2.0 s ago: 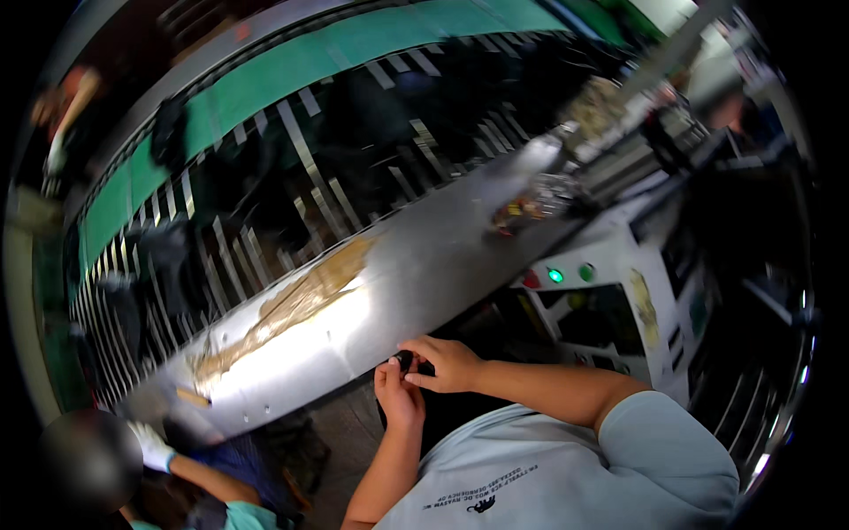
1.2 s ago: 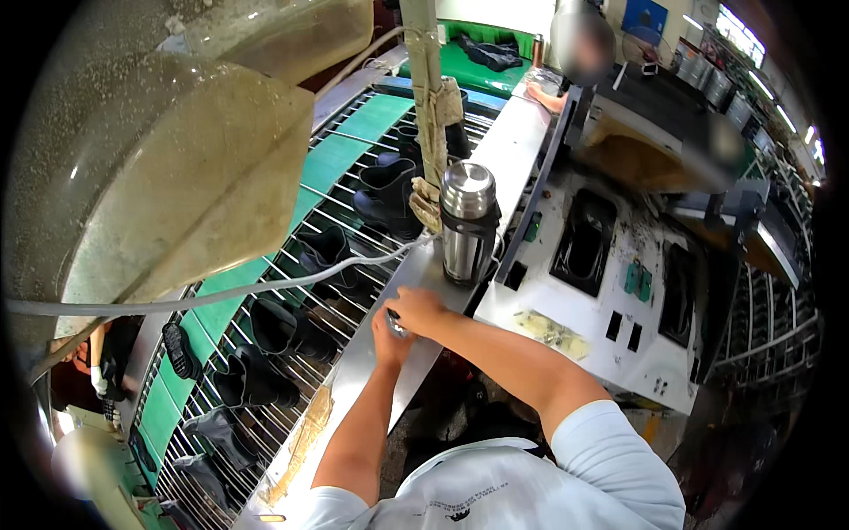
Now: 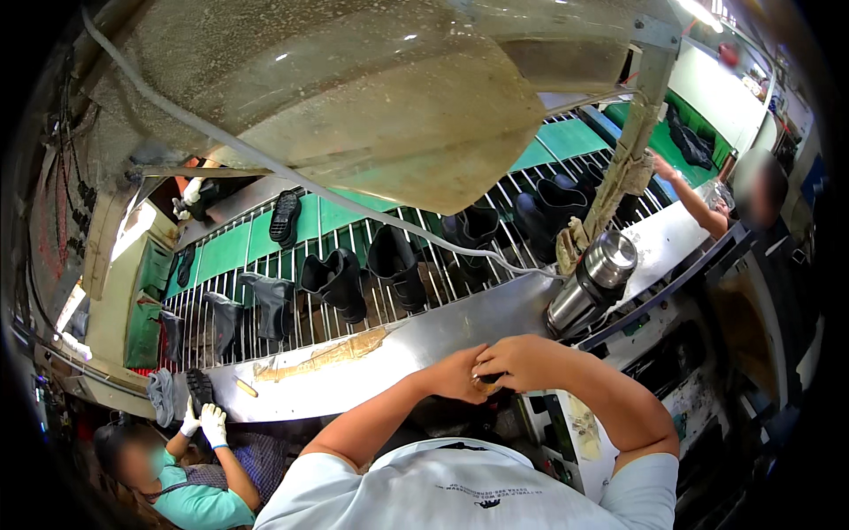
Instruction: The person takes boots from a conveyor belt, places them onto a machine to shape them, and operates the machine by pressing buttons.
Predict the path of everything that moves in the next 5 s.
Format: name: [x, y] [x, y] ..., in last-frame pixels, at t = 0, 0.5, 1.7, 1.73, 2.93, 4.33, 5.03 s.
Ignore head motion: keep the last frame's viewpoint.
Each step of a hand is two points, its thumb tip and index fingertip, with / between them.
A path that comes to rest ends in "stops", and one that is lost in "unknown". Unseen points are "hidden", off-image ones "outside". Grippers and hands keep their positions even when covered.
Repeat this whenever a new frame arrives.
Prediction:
small plastic drink bottle: [478, 384] [493, 395] [504, 350] [506, 344] [528, 321] stops
black bottle cap: [487, 378] [532, 401] [533, 342] [535, 335] [542, 302] [542, 314] [542, 314]
left hand: [486, 396]/[497, 363] [497, 411]/[502, 377] [503, 358]/[493, 334] [506, 353]/[496, 329] [521, 343]/[518, 321] [392, 371]/[392, 365] [392, 375]/[393, 372]
right hand: [499, 384]/[477, 376] [493, 390]/[510, 372] [505, 378]/[510, 368] [505, 390]/[510, 381] [459, 471]/[458, 474] [569, 420]/[573, 423] [568, 419]/[572, 423]

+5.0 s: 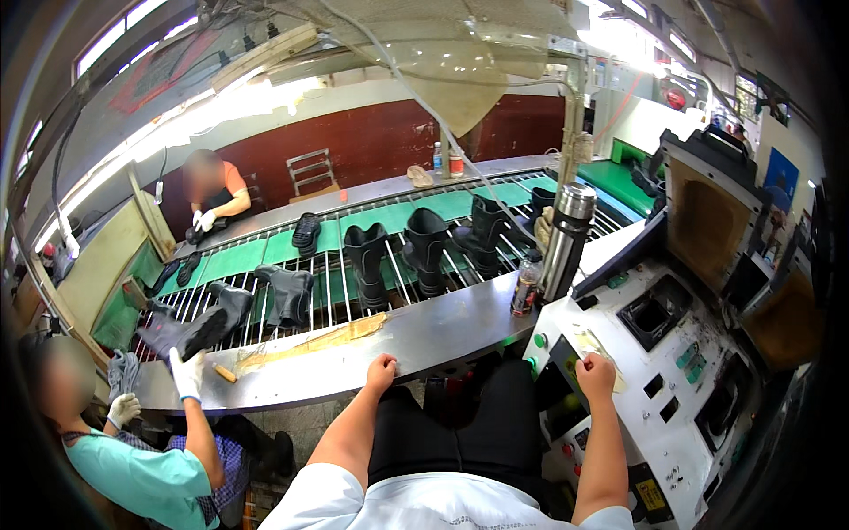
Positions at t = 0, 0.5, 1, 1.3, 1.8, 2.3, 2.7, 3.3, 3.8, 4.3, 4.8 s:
tall black boot with red logo: [183, 334] [183, 334] [183, 334] [183, 334] [354, 284] [359, 322] [473, 436] [570, 388] [613, 386] [755, 393] [769, 374]
left hand: [393, 363]/[394, 362] [398, 373]/[399, 371] [358, 338]/[341, 319] [343, 321]/[328, 292] [337, 305]/[334, 280] [321, 361]/[315, 323] [406, 450]/[432, 427] [519, 435]/[534, 426] [560, 428]/[574, 389] [686, 401]/[697, 397] [717, 407]/[729, 404]
right hand: [580, 363]/[586, 368] [585, 366]/[591, 373] [585, 370]/[591, 375] [587, 377]/[592, 382] [583, 375]/[589, 381] [563, 383]/[568, 389] [488, 406]/[477, 386] [587, 416]/[569, 384] [628, 453]/[628, 427] [770, 394]/[784, 386] [779, 356]/[798, 346]

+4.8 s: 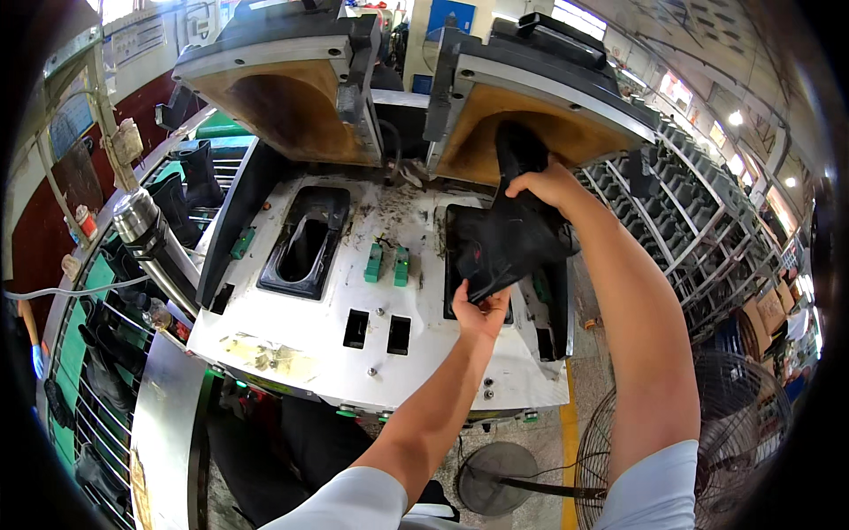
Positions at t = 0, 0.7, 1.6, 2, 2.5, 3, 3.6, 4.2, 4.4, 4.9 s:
tall black boot with red logo: [515, 232] [498, 256] [486, 256] [486, 259] [486, 258] [473, 258] hidden hidden hidden hidden
left hand: [467, 280]/[482, 264] [475, 410]/[469, 421] [288, 448]/[284, 446] [282, 445]/[277, 434] [269, 432]/[269, 441] [382, 437]/[381, 435] [231, 458]/[241, 458] outside/[171, 529] [143, 529]/[147, 527] unknown
right hand: [518, 191]/[546, 160] [487, 235]/[524, 203] [469, 245]/[501, 216] [476, 255]/[494, 228] [479, 268]/[497, 242] [508, 428]/[513, 436] [390, 442]/[390, 441] [294, 432]/[301, 429] [222, 460]/[226, 456] [168, 511]/[171, 506]

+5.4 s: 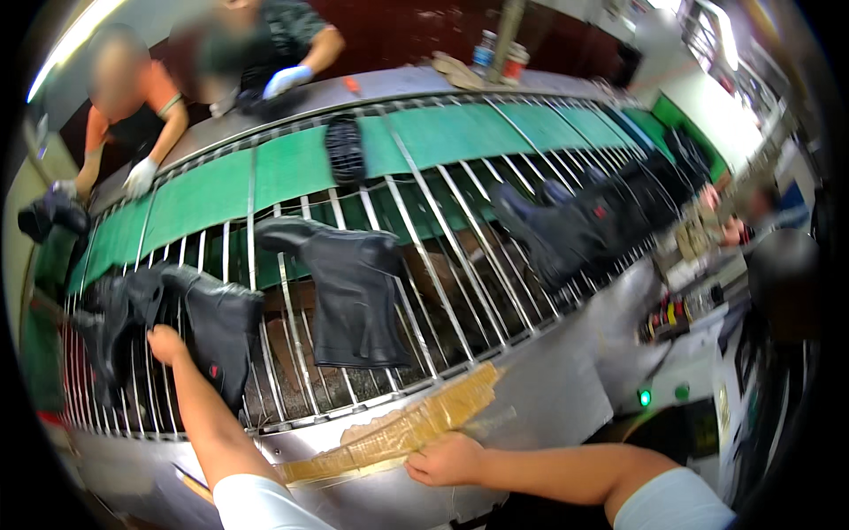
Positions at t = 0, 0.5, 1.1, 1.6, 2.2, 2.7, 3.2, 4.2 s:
tall black boot with red logo: [141, 302] [110, 356] outside outside outside [694, 502] [681, 513] [756, 434]
left hand: [159, 319]/[159, 325] [88, 347]/[92, 354] unknown
right hand: [412, 466]/[428, 464] [390, 444]/[394, 443] [458, 524]/[457, 525] [610, 483]/[587, 489] [618, 508]/[602, 496] [672, 445]/[659, 458] [662, 446]/[652, 451] [660, 458]/[633, 439]

